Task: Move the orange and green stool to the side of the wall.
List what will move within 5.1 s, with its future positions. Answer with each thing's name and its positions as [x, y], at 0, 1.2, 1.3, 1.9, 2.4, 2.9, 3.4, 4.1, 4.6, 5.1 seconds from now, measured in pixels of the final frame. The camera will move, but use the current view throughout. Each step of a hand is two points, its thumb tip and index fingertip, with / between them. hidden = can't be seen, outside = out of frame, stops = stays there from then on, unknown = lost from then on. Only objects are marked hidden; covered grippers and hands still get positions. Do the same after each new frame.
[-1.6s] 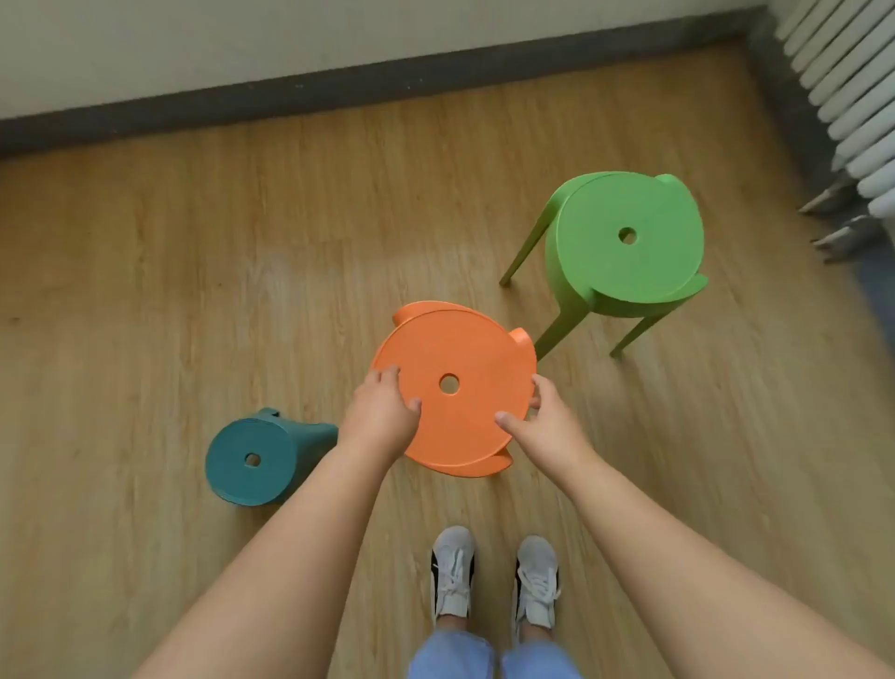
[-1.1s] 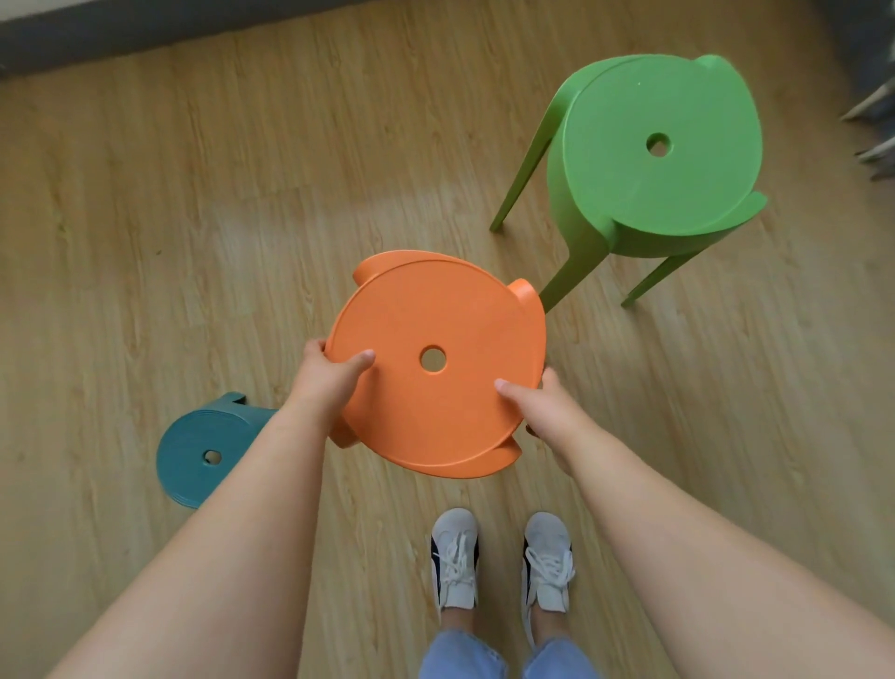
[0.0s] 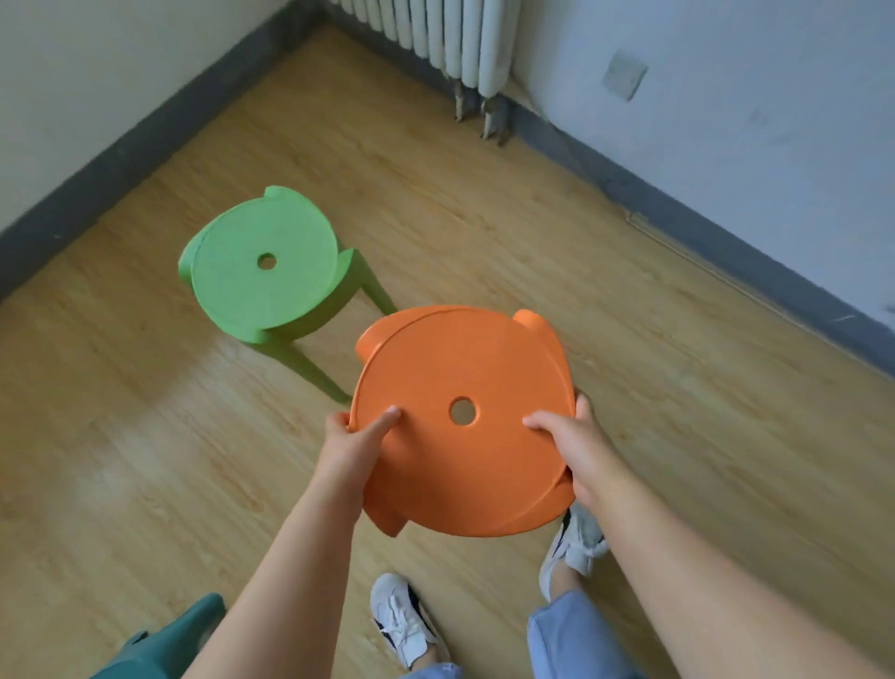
orange plastic stool: [463, 414] [739, 253] [741, 247] [732, 256] [754, 240] stops
left hand: [393, 400]/[358, 411] [786, 161]/[742, 163] [787, 162]/[746, 161] [761, 190]/[735, 172] [750, 178]/[731, 157] [606, 177]/[584, 168] [367, 253]/[350, 246] [222, 288]/[204, 293] [227, 300]/[204, 319] [240, 290]/[237, 313]
right hand: [525, 417]/[550, 389] [871, 210]/[884, 213] [867, 207]/[881, 210] [841, 220]/[858, 228] [846, 182]/[853, 169] [685, 156]/[677, 143] [425, 208]/[422, 195] [276, 219]/[288, 207] [287, 218]/[307, 195] [290, 229]/[315, 222]

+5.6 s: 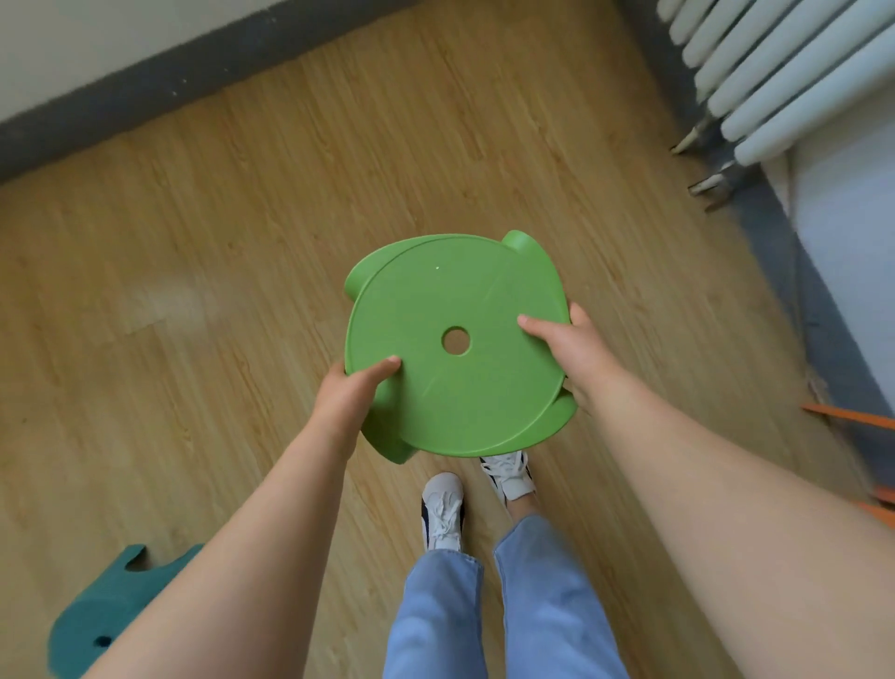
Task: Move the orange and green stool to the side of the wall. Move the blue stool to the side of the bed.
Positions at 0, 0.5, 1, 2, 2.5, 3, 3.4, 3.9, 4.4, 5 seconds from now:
green plastic stool: [456, 342] [662, 444] outside outside outside outside outside outside outside hidden
left hand: [395, 356]/[371, 358] [626, 428]/[562, 402] outside/[823, 510] outside outside outside outside outside outside outside
right hand: [517, 323]/[535, 306] [786, 495]/[796, 473] outside outside outside outside outside outside outside/[776, 576] outside

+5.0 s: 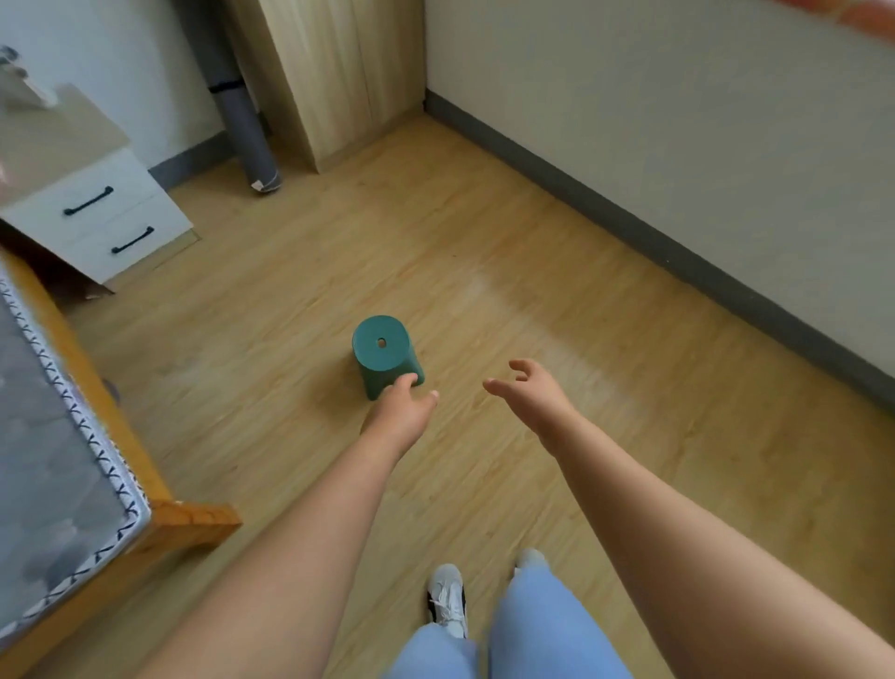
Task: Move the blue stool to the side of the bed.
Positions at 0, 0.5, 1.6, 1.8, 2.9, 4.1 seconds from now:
small teal-blue stool: [383, 349] [383, 349] [383, 349] [383, 349] [379, 345] [195, 282]
left hand: [434, 386]/[413, 370] [338, 311]/[324, 310] [346, 318]/[337, 320] [359, 332]/[350, 334] [362, 335]/[356, 342] [151, 264]/[158, 285]
right hand: [483, 379]/[509, 361] [380, 292]/[400, 281] [375, 307]/[394, 303] [385, 321]/[402, 316] [376, 327]/[381, 328] [172, 247]/[203, 246]

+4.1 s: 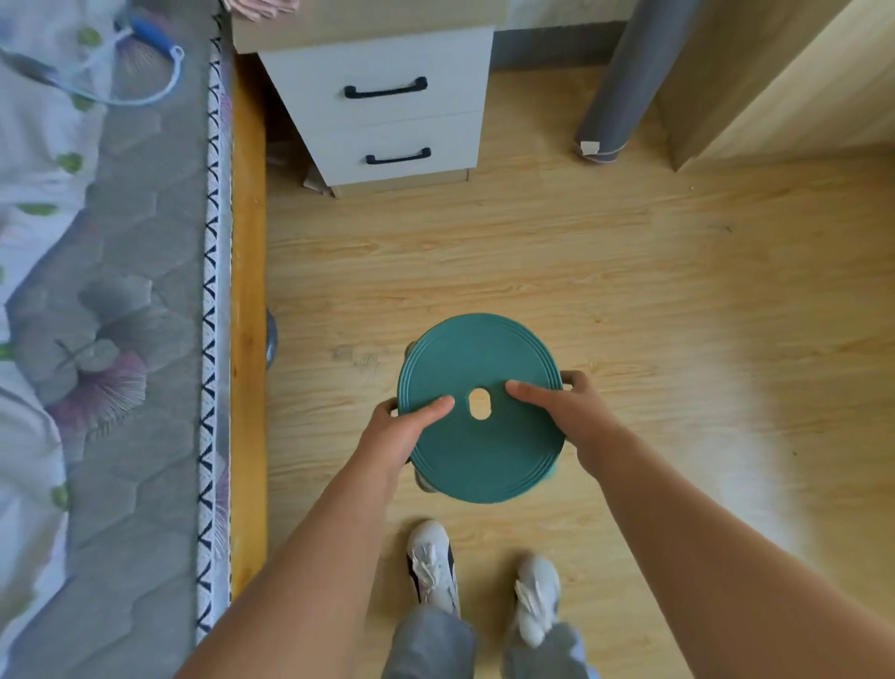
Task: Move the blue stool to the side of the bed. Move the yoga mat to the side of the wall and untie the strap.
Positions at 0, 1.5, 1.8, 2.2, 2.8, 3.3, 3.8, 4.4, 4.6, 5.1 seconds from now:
small teal-blue stool: [480, 406] [422, 313] [432, 323] [432, 323] [432, 323] [432, 323] hidden hidden hidden hidden
rolled gray and pink yoga mat: [636, 73] [636, 73] [636, 73] [636, 73] [636, 73] [636, 73] [636, 73] [636, 73] outside [671, 8]
left hand: [453, 398]/[430, 401] [394, 312]/[384, 308] [402, 300]/[386, 296] [416, 238]/[394, 240] [569, 40]/[540, 64] outside outside outside outside outside
right hand: [507, 384]/[542, 372] [436, 303]/[455, 295] [434, 283]/[457, 275] [449, 225]/[478, 221] [597, 73]/[631, 77] outside outside outside outside outside

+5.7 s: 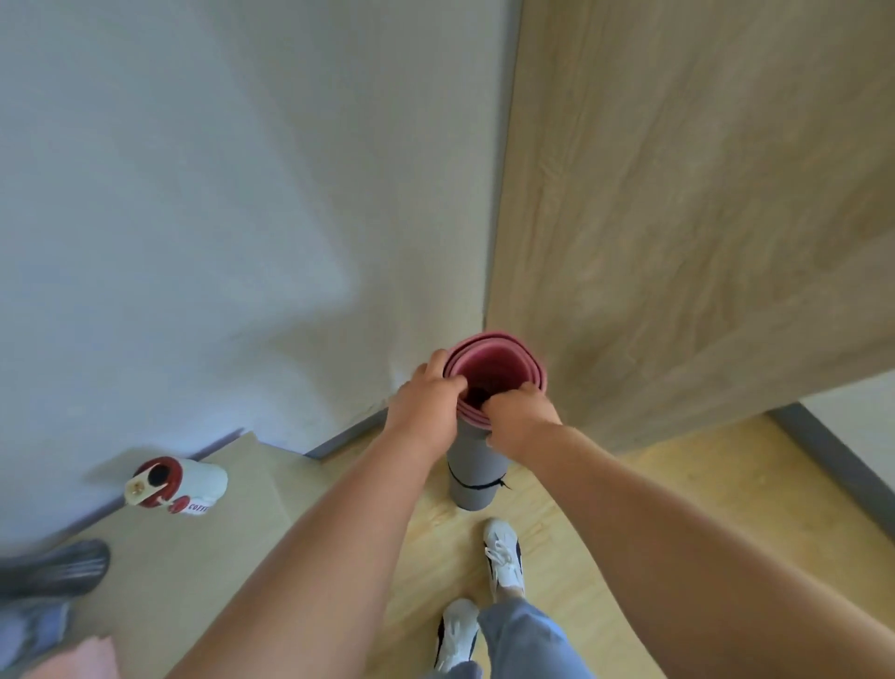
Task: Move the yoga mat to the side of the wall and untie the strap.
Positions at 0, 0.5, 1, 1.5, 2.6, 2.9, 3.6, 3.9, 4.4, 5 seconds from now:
rolled gray and pink yoga mat: [482, 427] [544, 497] [728, 671] outside outside outside outside outside outside outside
black strap: [477, 486] [500, 561] outside outside hidden hidden hidden hidden hidden outside
left hand: [448, 408]/[463, 387] [555, 480]/[600, 482] outside unknown
right hand: [497, 425]/[492, 414] [576, 533]/[593, 524] outside unknown

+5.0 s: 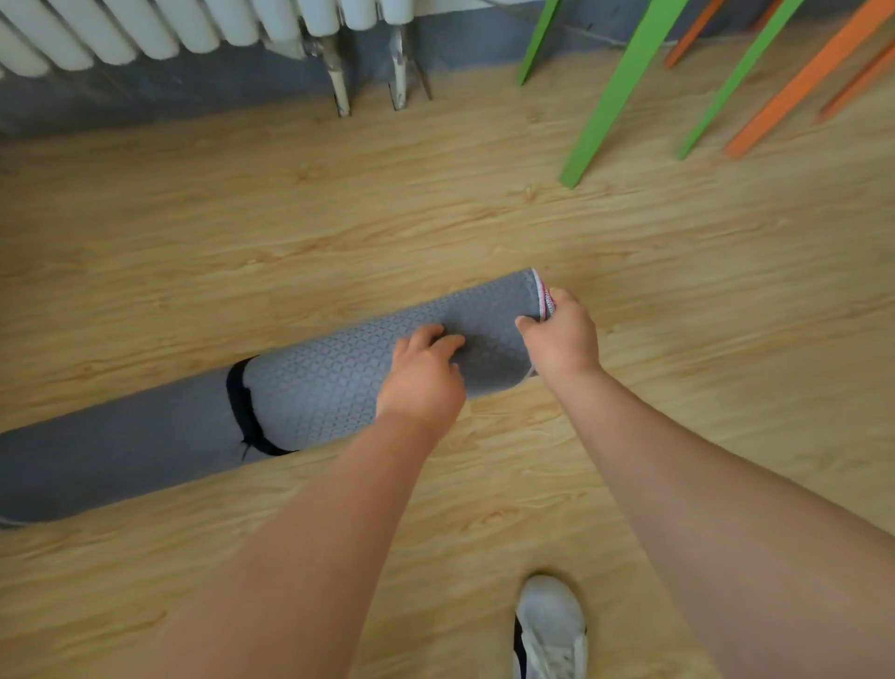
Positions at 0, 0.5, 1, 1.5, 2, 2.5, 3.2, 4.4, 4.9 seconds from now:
rolled gray and pink yoga mat: [287, 402] [309, 403] [297, 408] [301, 405] [286, 392] [283, 397] [276, 420] [275, 444] [282, 412]
black strap: [243, 410] [283, 410] [271, 400] [271, 400] [271, 400] [267, 408] [262, 348] [310, 380] [258, 325]
left hand: [447, 356]/[457, 329] [450, 370]/[463, 346] [318, 400]/[334, 383] [261, 458]/[241, 419] [265, 406]/[238, 374] [267, 408]/[232, 363] [276, 454]/[254, 422] [289, 464]/[274, 404] [294, 439]/[275, 367]
right hand: [522, 315]/[534, 299] [518, 334]/[522, 306] [365, 301]/[346, 300] [294, 379]/[294, 368] [277, 390]/[274, 359] [262, 370]/[266, 368] [269, 291]/[271, 306] [314, 377]/[323, 368] [274, 277]/[271, 296]

